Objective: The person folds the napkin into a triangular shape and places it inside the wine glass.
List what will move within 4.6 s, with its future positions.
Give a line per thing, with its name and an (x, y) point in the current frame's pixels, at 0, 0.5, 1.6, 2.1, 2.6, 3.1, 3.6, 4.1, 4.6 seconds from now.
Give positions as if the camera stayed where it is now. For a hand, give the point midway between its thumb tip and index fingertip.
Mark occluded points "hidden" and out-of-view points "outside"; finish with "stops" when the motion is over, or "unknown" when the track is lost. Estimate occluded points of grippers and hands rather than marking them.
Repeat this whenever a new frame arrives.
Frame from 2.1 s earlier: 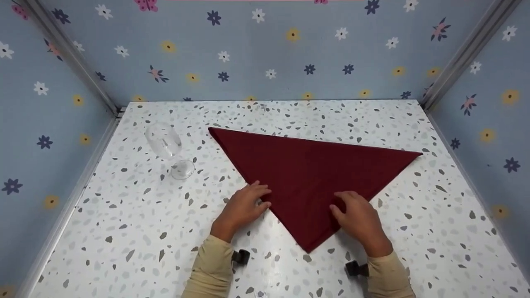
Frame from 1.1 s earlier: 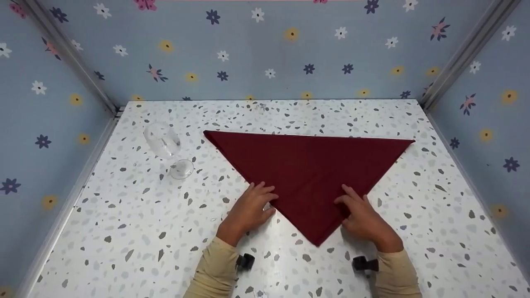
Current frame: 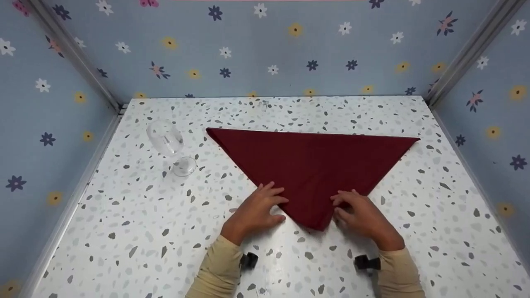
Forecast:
left hand: (279, 205) (287, 204) (292, 197) (290, 196) (287, 191) (284, 191) (283, 189) (287, 196) (285, 193)
right hand: (329, 204) (327, 194) (314, 200) (316, 201) (320, 198) (324, 192) (323, 192) stops

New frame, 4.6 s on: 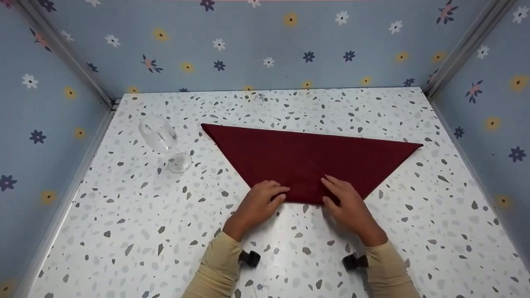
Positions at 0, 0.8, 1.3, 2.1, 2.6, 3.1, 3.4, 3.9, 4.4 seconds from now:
left hand: (282, 189) (279, 187) (278, 189) (278, 190) (276, 189) (275, 191) (275, 194) (273, 193) (270, 187)
right hand: (317, 184) (319, 186) (324, 186) (319, 189) (320, 194) (325, 194) (328, 194) (331, 194) (333, 190)

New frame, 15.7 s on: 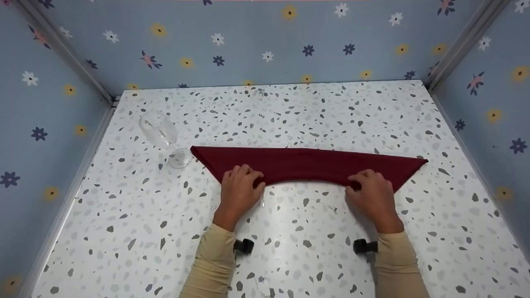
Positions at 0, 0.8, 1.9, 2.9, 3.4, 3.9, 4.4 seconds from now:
left hand: (257, 175) (252, 171) (249, 173) (245, 171) stops

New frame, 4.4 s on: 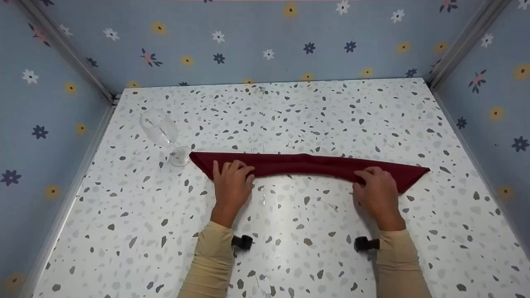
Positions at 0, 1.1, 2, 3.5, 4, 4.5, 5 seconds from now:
dark red cloth napkin: (306, 164) (305, 169) (305, 169) (301, 166) (298, 170) (294, 173) (293, 178)
left hand: (247, 167) (240, 165) (246, 165) (252, 165) (271, 169) (275, 169) (280, 169)
right hand: (349, 174) (355, 170) (348, 168) (301, 161) (297, 167) (294, 172) (292, 175)

